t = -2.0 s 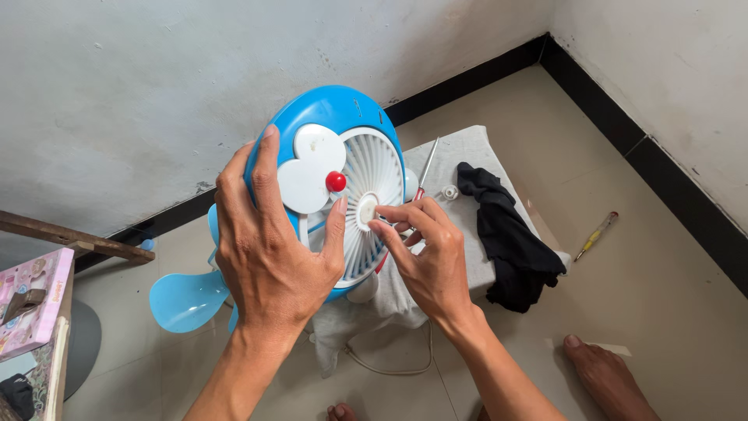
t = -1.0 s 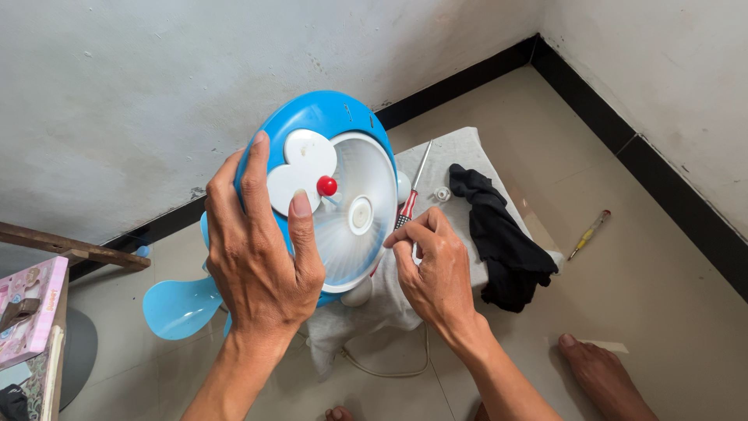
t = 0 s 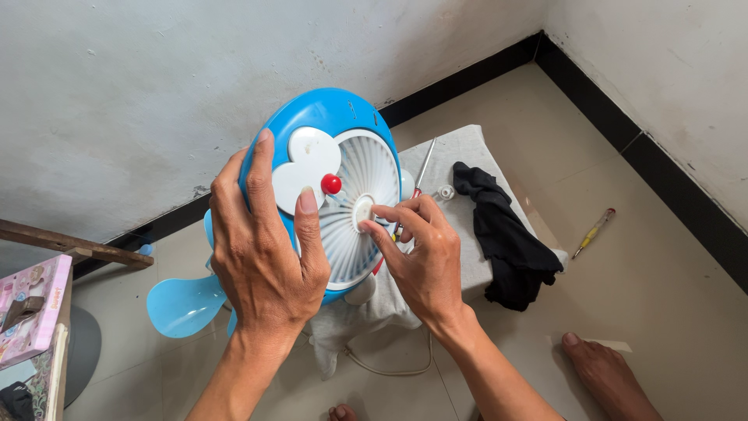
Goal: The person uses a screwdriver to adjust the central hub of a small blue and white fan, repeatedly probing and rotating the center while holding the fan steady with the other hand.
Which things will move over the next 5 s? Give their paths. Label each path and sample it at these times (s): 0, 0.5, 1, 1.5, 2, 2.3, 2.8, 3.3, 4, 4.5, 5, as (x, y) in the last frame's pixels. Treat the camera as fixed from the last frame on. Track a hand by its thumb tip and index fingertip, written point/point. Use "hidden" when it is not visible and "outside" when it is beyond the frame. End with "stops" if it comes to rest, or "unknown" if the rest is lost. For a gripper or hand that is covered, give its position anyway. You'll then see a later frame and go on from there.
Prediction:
left hand: (309, 191)/(263, 138) (312, 192)/(264, 138) (337, 196)/(265, 139) (378, 213)/(289, 137) (372, 212)/(314, 129) (369, 209)/(316, 124) (370, 212)/(320, 127) (371, 212)/(329, 128) (370, 214)/(333, 129) stops
right hand: (363, 229)/(372, 209) (363, 226)/(375, 207) (390, 212)/(390, 197) (390, 223)/(389, 192) (400, 225)/(393, 208) (402, 238)/(401, 227) (397, 222)/(394, 186) (388, 222)/(383, 180) (413, 248)/(410, 244) (387, 223)/(367, 177) (382, 222)/(358, 181)

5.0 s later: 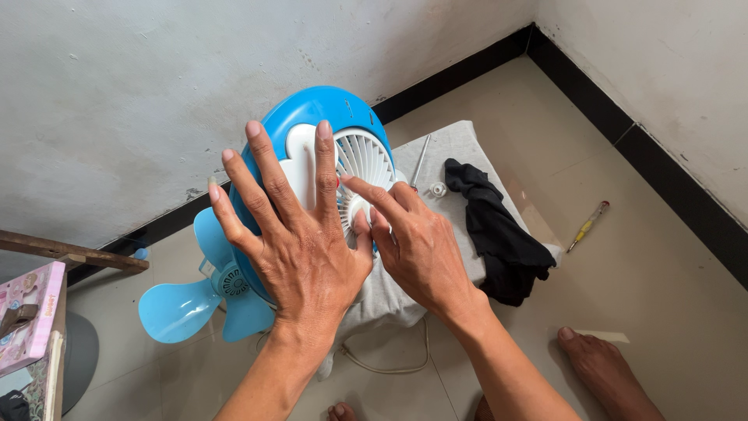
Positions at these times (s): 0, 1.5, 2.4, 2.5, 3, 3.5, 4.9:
right hand: (374, 219)/(349, 179) (401, 251)/(393, 256) (388, 226)/(383, 191) (386, 228)/(381, 193) (382, 233)/(377, 193) (402, 212)/(381, 201) (391, 219)/(386, 178)

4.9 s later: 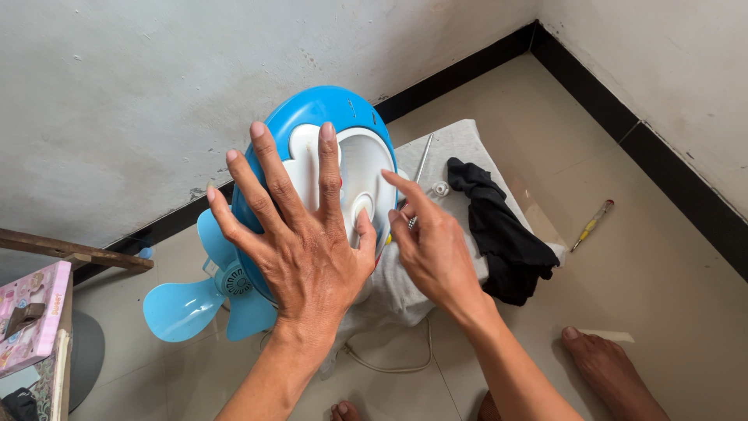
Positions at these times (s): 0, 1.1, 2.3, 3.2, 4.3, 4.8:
right hand: (393, 218)/(388, 177) (384, 210)/(374, 165) (395, 220)/(384, 173) (399, 238)/(390, 202) (385, 238)/(378, 194) (385, 240)/(376, 195)

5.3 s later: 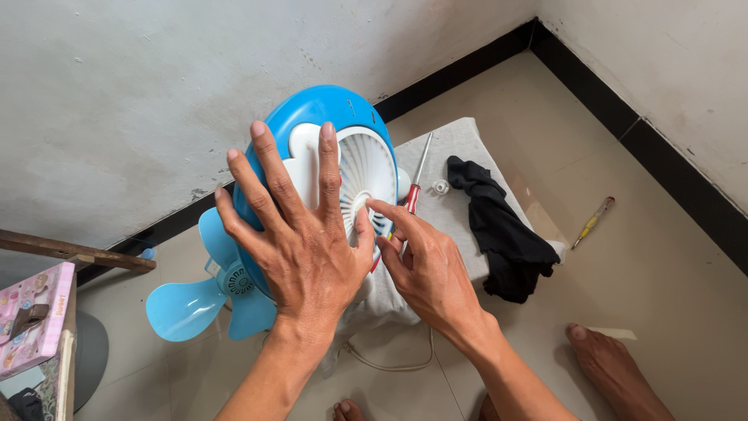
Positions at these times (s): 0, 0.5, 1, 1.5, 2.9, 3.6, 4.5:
blue and white cartoon fan: (321, 187) (323, 190) (324, 190) (328, 189) (329, 199) (330, 197) (342, 203)
small white plastic hub knob: (439, 187) (439, 187) (439, 187) (439, 187) (399, 221) (405, 217) (412, 256)
left hand: (364, 205)/(325, 129) (363, 205)/(323, 130) (363, 197)/(324, 129) (358, 194)/(310, 129) (346, 198)/(306, 136) (377, 219)/(372, 187) (396, 321)/(391, 312)
right hand: (384, 246)/(372, 200) (383, 248)/(377, 202) (432, 219)/(433, 198) (442, 206)/(455, 171) (413, 221)/(393, 220) (420, 221)/(401, 213) (422, 255)/(408, 251)

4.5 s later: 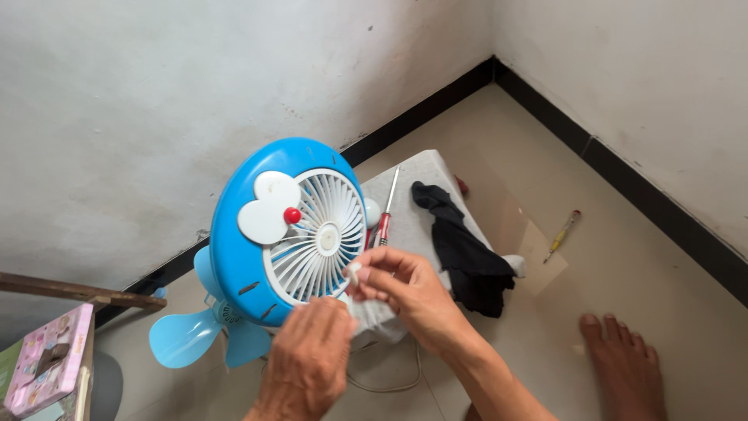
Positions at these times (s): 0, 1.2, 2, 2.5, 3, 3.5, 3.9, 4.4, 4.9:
small white plastic hub knob: (353, 271) (356, 275) (342, 241) (343, 243) (339, 245) (340, 244) (342, 241) (337, 240) (334, 238)
left hand: (348, 331)/(343, 324) (344, 303)/(337, 304) (322, 264)/(220, 187) (251, 210)/(233, 170) (250, 203)/(234, 168) (262, 212)/(229, 165) (280, 222)/(230, 163) (324, 250)/(253, 171) (325, 242)/(259, 168)
right hand: (361, 270)/(352, 267) (364, 283)/(362, 266) (346, 249)/(347, 239) (345, 251)/(344, 241) (341, 254)/(341, 240) (343, 252)/(344, 241) (344, 251)/(347, 239) (343, 249)/(343, 236) (337, 248)/(341, 236)

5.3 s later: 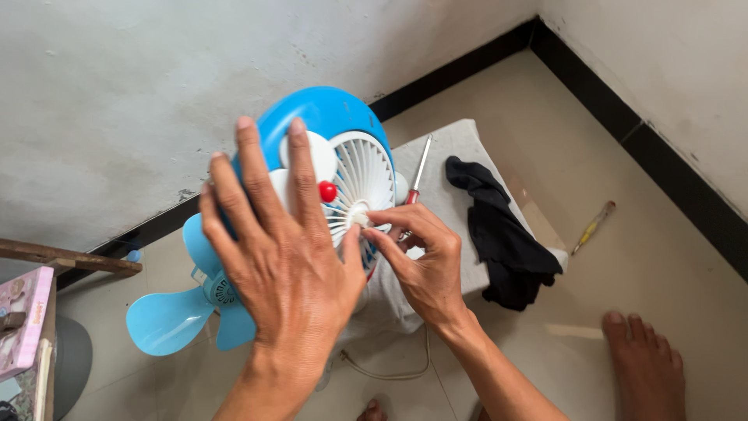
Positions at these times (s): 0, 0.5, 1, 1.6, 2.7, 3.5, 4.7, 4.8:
small white plastic hub knob: (361, 219) (366, 221) (378, 216) (367, 218) stops
left hand: (356, 226)/(290, 124) (353, 230)/(295, 124) (353, 230)/(301, 123) (353, 232)/(300, 125) (359, 231)/(308, 125) (366, 257)/(345, 197) (372, 259)/(342, 142) (369, 254)/(329, 138)
right hand: (369, 234)/(371, 215) (371, 235)/(375, 219) (384, 228)/(387, 214) (374, 231)/(376, 214) stops

